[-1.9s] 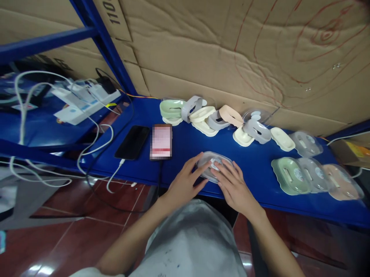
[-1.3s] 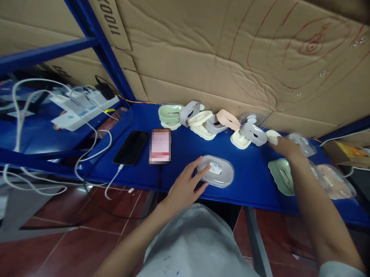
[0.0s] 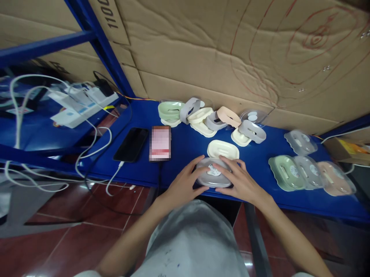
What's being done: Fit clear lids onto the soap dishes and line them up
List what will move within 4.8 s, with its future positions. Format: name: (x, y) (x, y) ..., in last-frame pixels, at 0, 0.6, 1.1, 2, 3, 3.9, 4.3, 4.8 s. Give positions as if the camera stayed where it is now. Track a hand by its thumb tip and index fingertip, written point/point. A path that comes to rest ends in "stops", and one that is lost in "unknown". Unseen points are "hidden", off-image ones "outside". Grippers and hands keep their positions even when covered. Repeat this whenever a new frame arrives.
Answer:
grey soap dish with clear lid: (214, 173) (244, 160) (276, 136) (269, 137) stops
cream soap dish base: (223, 150) (223, 150) (223, 150) (223, 150) (215, 165) hidden hidden hidden
grey slotted soap tray: (252, 131) (252, 131) (252, 131) (218, 150) (216, 165) (213, 166) (211, 164) (214, 165)
clear lid with sticker: (252, 117) (252, 117) (252, 117) (252, 117) (253, 116) (214, 163) (212, 161) (215, 163)
left hand: (206, 187)/(210, 171) (207, 190)/(211, 168) (209, 186)/(216, 170) (208, 182)/(214, 165) (208, 182)/(213, 170) (206, 178)/(205, 159) (206, 179)/(206, 160) (208, 179)/(210, 161)
right hand: (218, 187)/(213, 166) (245, 174)/(249, 150) (270, 137)/(281, 129) (221, 166)/(217, 156) (256, 121)/(260, 111) (224, 180)/(215, 174) (222, 177)/(215, 164) (224, 180)/(219, 164)

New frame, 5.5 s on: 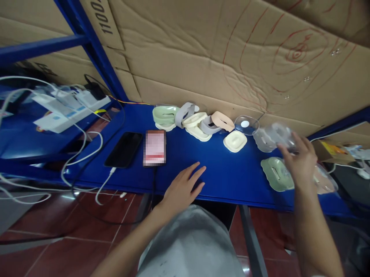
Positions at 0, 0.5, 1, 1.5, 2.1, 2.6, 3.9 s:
grey slotted soap tray: (282, 137) (271, 134) stops
clear lid with sticker: (282, 134) (272, 131) stops
cream soap dish base: (235, 141) (235, 141) (221, 148) (206, 162) hidden hidden hidden
pink slotted soap tray: (223, 121) (223, 121) (223, 121) (222, 125) (207, 165) stops
clear lid with sticker: (245, 124) (245, 124) (245, 124) (245, 124) (245, 124) (237, 137) (207, 165)
right hand: (276, 146)/(290, 134) (267, 137)/(283, 131) (228, 152)/(222, 147) (225, 135)/(223, 130) (215, 179)/(204, 172) (232, 141)/(233, 142) (217, 181)/(211, 169)

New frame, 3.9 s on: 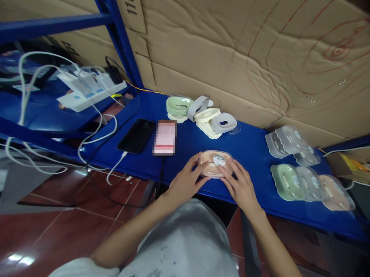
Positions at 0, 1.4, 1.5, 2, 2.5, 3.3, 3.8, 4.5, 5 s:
pink slotted soap tray: (216, 164) (255, 140) stops
clear lid with sticker: (217, 162) (257, 138) stops
cream soap dish base: (209, 131) (207, 134) (207, 137) (208, 142) (210, 150) (208, 160) hidden hidden hidden
grey slotted soap tray: (224, 122) (226, 139) (228, 137) (222, 163) (227, 143) (211, 150) (209, 150) (211, 144) (209, 145)
clear lid with sticker: (235, 129) (235, 129) (235, 129) (235, 129) (235, 129) (232, 130) (230, 137) (213, 142) (211, 143)
left hand: (208, 176)/(208, 163) (208, 150)/(213, 147) (210, 153)/(216, 150) (202, 149)/(206, 143) (199, 158)/(217, 135) (199, 164)/(214, 139) (198, 161)/(212, 133) (202, 155)/(213, 133) (201, 156)/(214, 133)
right hand: (224, 179)/(220, 167) (224, 144)/(226, 137) (226, 143)/(227, 137) (224, 171)/(222, 165) (226, 148)/(226, 145) (228, 144)/(225, 136) (247, 133)/(246, 127) (231, 140)/(225, 136) (217, 156)/(210, 144)

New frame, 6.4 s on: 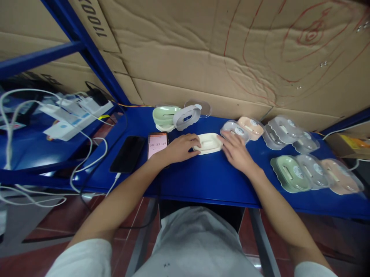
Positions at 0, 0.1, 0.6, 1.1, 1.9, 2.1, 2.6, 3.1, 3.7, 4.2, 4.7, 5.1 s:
cream soap dish base: (208, 143) (207, 143) (206, 147) (206, 153) hidden hidden hidden hidden hidden hidden hidden hidden
grey slotted soap tray: (187, 117) (187, 115) (205, 132) (206, 142) (205, 143) (204, 144) (205, 145) (205, 145) (201, 144) (209, 129) (217, 122) (217, 122)
clear lid with sticker: (198, 109) (198, 109) (198, 109) (198, 109) (195, 108) (197, 108) (204, 141) (205, 142) (203, 140) (209, 126) (218, 119) (218, 119)
green slotted soap tray: (165, 115) (165, 115) (165, 115) (165, 115) (165, 115) (165, 115) (165, 115) (165, 115) (165, 115) (180, 123) (197, 141) (210, 137)
cream soap dish base: (165, 128) (165, 128) (165, 128) (165, 128) (165, 128) (165, 128) (165, 128) (165, 128) (165, 128) (165, 128) (165, 128) (188, 130)
left hand: (199, 149)/(201, 146) (196, 139)/(199, 132) (188, 138)/(199, 130) (200, 156)/(205, 148) (200, 157)/(204, 152) (201, 157)/(201, 152) (200, 154)/(202, 127) (200, 156)/(204, 133) (197, 144)/(199, 128) (177, 132)/(183, 126) (189, 134)/(189, 134) (183, 140)/(184, 138)
right hand: (223, 148)/(216, 137) (212, 157)/(205, 147) (213, 155)/(216, 132) (215, 153)/(211, 143) (206, 120)/(206, 115) (206, 112)/(207, 104) (212, 143)/(211, 136) (209, 158)/(205, 145) (208, 157)/(201, 143) (210, 151)/(203, 141) (210, 149)/(205, 137) (212, 146)/(211, 141)

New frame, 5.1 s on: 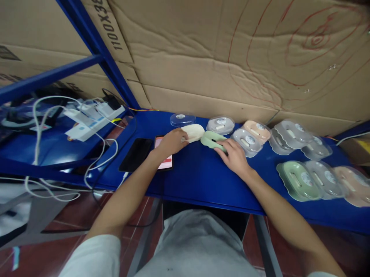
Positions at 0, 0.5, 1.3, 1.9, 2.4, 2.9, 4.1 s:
grey slotted soap tray: (247, 142) (247, 142) (247, 142) (247, 142) (247, 142) (238, 141) (236, 149)
clear lid with sticker: (249, 140) (249, 140) (249, 140) (249, 140) (249, 140) (240, 140) (243, 136)
green slotted soap tray: (213, 140) (205, 143) (202, 149) (204, 144) (206, 143) (193, 133) (195, 129)
cream soap dish base: (192, 133) (202, 151) hidden hidden hidden hidden (200, 145)
clear lid with sticker: (182, 119) (182, 119) (189, 131) (204, 141) (206, 140) (193, 130) (189, 123)
left hand: (187, 142)/(188, 141) (195, 152)/(201, 142) (188, 138)/(190, 128) (202, 152)/(206, 135) (201, 152)/(205, 135) (190, 139)/(192, 129) (193, 138)/(201, 136)
right hand: (215, 149)/(214, 144) (211, 153)/(203, 149) (207, 160)/(208, 140) (212, 155)/(211, 136) (214, 153)/(212, 136) (236, 143)/(241, 136) (235, 135)/(230, 129)

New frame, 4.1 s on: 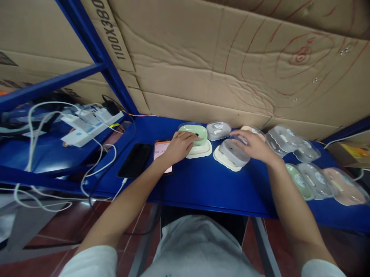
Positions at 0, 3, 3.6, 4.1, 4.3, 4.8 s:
clear lid with sticker: (286, 136) (286, 136) (286, 136) (285, 132) (284, 135) (279, 132)
pink slotted soap tray: (253, 132) (245, 134) (235, 129) stops
green slotted soap tray: (194, 134) (183, 128) (191, 127) stops
clear lid with sticker: (188, 128) (197, 128) hidden hidden hidden hidden
left hand: (193, 143)/(199, 140) (181, 136)/(179, 130) (191, 143)/(195, 136) (194, 151)/(193, 153) stops
right hand: (232, 139)/(227, 134) (242, 135)/(242, 135) (237, 134)/(237, 133) (277, 133)/(289, 121) (281, 138)/(289, 132) (276, 135)/(285, 130)

